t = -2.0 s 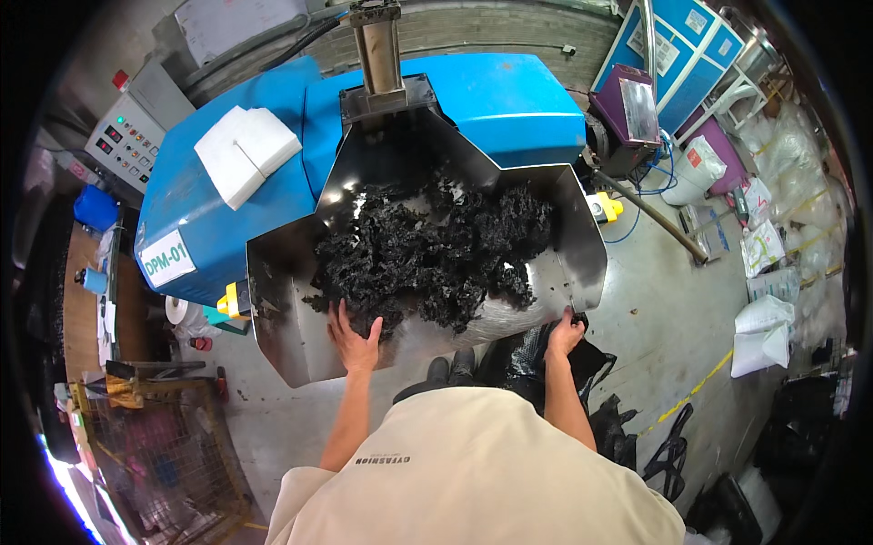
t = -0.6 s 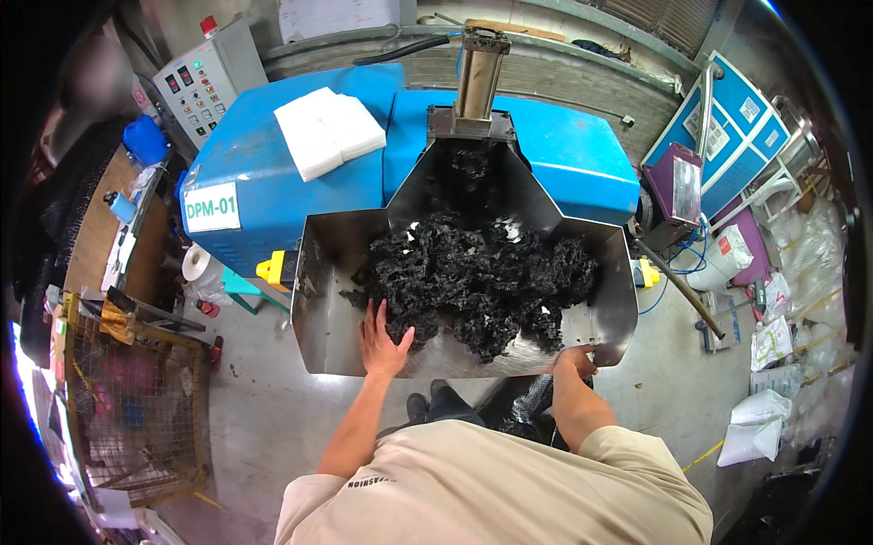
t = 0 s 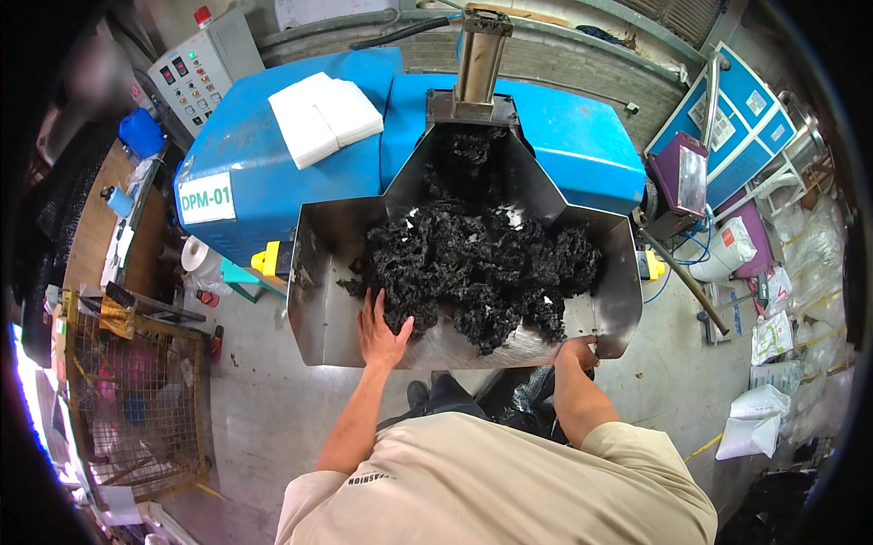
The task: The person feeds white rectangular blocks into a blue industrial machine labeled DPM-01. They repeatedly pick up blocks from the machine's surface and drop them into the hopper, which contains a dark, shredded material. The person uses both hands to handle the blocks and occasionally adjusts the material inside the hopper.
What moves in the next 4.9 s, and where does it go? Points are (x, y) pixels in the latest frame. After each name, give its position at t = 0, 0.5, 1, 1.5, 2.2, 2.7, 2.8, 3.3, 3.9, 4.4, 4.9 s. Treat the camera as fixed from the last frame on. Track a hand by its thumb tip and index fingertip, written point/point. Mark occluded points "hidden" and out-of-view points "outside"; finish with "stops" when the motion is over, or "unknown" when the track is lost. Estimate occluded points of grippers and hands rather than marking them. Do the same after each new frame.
white foam block: (323, 117) (323, 117) (481, 183) (476, 169) (498, 158) (318, 46) (316, 79) (340, 107) stops
left hand: (411, 321)/(380, 290) (364, 159)/(345, 103) (404, 214)/(442, 172) (445, 195)/(458, 172) (475, 175)/(480, 156) (292, 100)/(280, 78) (285, 120)/(281, 96) (355, 146)/(356, 105) (360, 170)/(349, 107) (356, 172)/(340, 109) unknown
right hand: (596, 338)/(590, 359) (597, 341)/(590, 365) (594, 340)/(587, 362) (593, 339)/(587, 363) (593, 339)/(589, 363) (594, 340)/(586, 362) (594, 337)/(588, 360) (587, 318)/(588, 339) (598, 339)/(596, 360) (596, 342)/(591, 364) (597, 338)/(588, 362)

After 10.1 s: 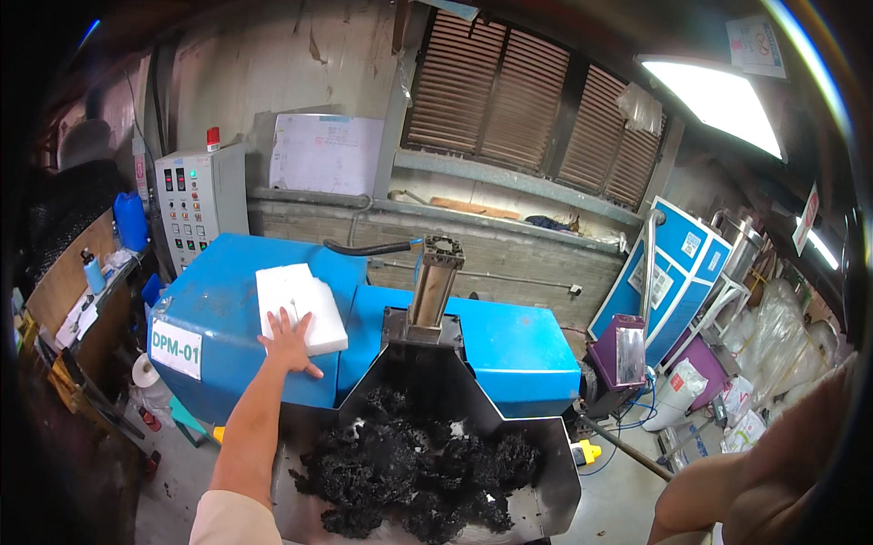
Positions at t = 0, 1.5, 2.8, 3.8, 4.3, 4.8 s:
left hand: (322, 376)/(307, 312) (324, 363)/(303, 317) (322, 359)/(304, 314) outside outside outside
right hand: (774, 417)/(795, 379) (545, 447)/(566, 416) (552, 428)/(557, 408) outside outside outside

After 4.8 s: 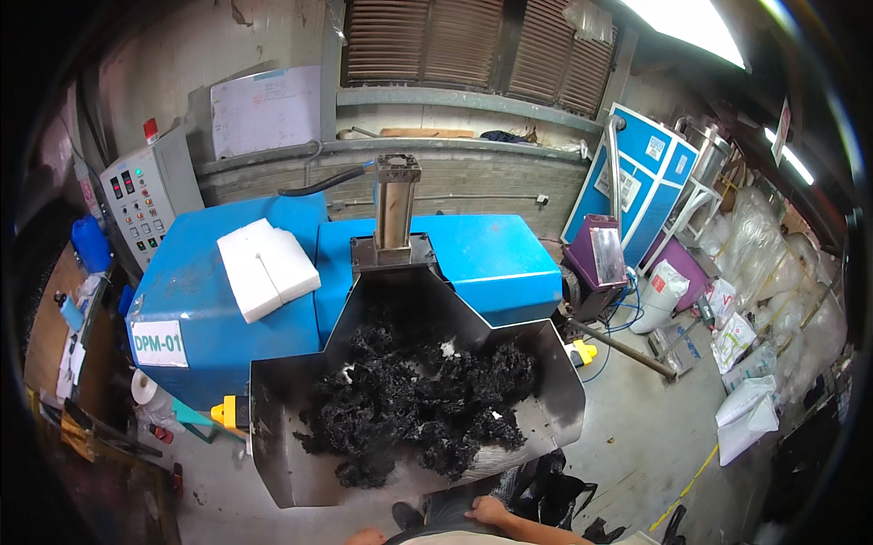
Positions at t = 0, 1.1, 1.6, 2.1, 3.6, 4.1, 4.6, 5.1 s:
white foam block: (267, 268) (267, 268) (265, 260) (398, 317) (274, 241) (255, 265) stops
left hand: (379, 530)/(378, 530) (398, 492)/(401, 483) (260, 313)/(264, 273) (354, 370)/(376, 329) (252, 284)/(259, 246) (265, 314)/(265, 262) (265, 307)/(266, 259) unknown
right hand: (463, 514)/(475, 510) (543, 363)/(561, 342) (537, 357)/(558, 324) (539, 355)/(556, 324) (540, 353)/(558, 325) (544, 352)/(560, 330) unknown

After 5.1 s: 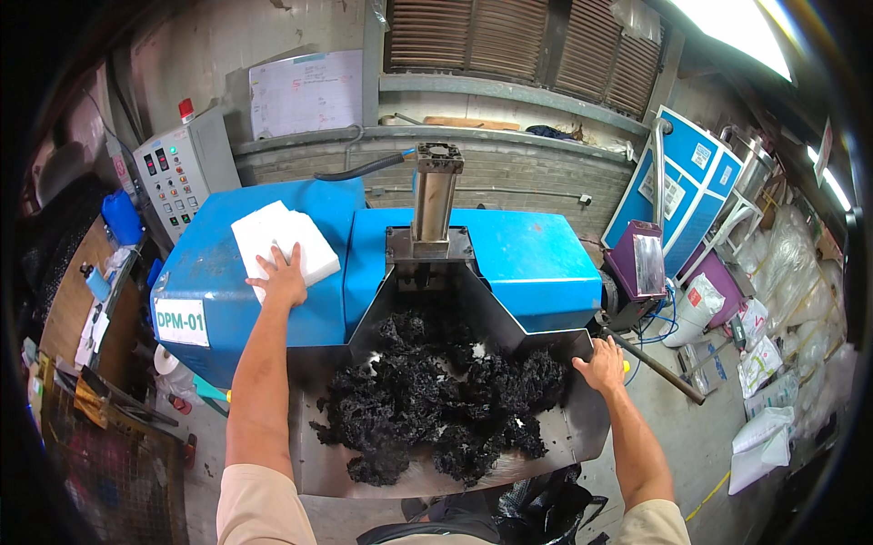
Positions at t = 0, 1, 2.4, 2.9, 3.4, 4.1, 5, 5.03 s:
white foam block: (284, 247) (284, 247) (297, 258) (425, 375) (426, 339) (432, 331) (418, 309) (419, 308)

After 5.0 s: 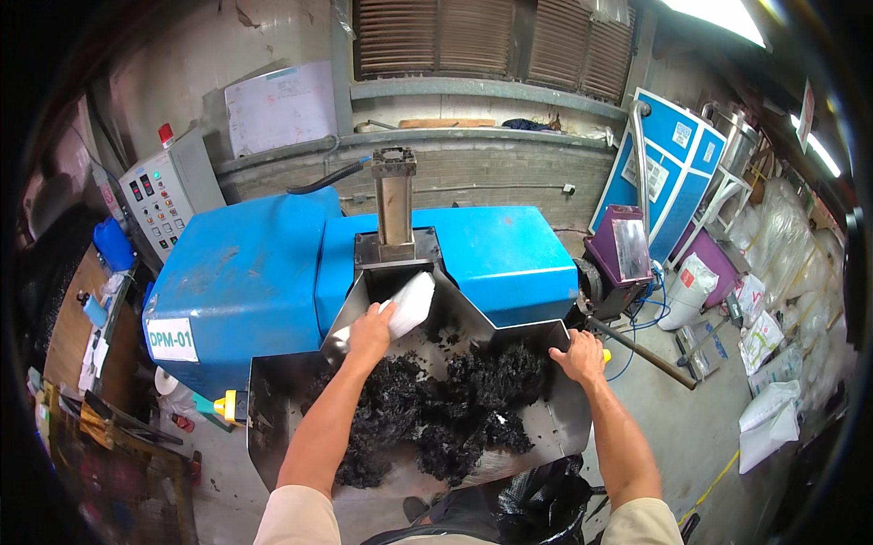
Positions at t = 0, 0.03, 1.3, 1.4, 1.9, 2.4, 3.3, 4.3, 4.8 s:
white foam block: (396, 311) (396, 310) (283, 285) stops
left hand: (379, 328)/(392, 305) (381, 327)/(394, 305) (642, 439)/(623, 417) (664, 422)/(629, 421) (671, 425)/(626, 431) (664, 420)/(618, 428) (655, 421)/(621, 431) (637, 428)/(619, 446) (645, 436)/(625, 455)

